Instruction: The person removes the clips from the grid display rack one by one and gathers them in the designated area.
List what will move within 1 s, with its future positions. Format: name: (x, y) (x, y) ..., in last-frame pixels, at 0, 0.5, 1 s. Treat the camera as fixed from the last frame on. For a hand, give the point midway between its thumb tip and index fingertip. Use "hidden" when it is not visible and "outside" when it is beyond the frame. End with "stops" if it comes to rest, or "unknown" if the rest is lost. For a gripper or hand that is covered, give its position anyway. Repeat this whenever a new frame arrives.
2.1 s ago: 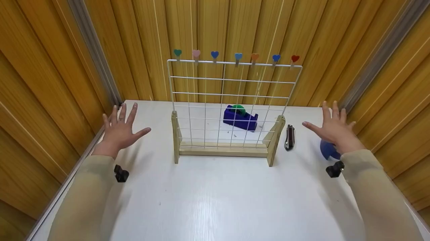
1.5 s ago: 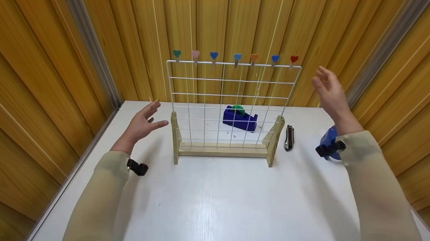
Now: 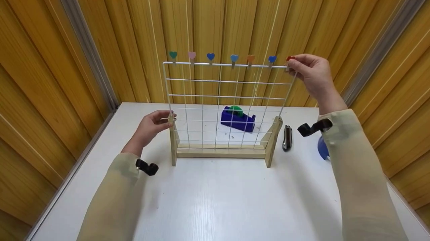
red heart clip: (290, 61) (289, 60) (297, 55)
right hand: (292, 63) (293, 62) (300, 57)

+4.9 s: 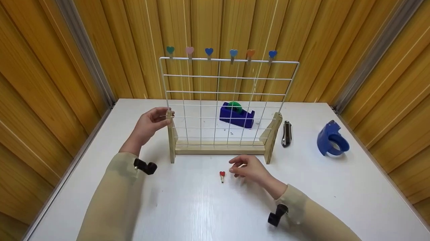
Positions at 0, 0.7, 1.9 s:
right hand: (233, 169) (254, 135) (278, 51)

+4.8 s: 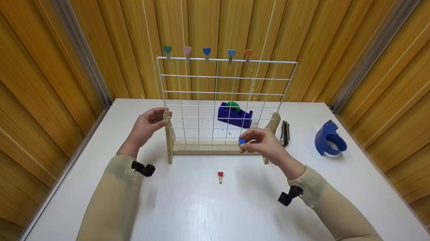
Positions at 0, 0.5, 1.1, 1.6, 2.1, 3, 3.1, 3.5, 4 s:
dark blue heart clip: (242, 143) (234, 166) (232, 174) stops
right hand: (244, 145) (235, 169) (234, 177) (235, 177) (238, 173) (251, 138) (254, 130) (264, 88) (260, 48)

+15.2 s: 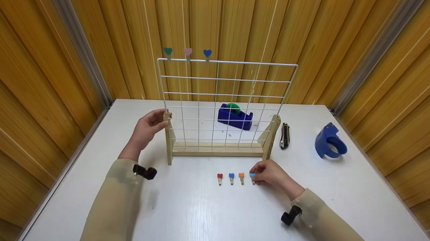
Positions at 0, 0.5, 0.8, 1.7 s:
right hand: (255, 179) (256, 175) (256, 167) (240, 112)

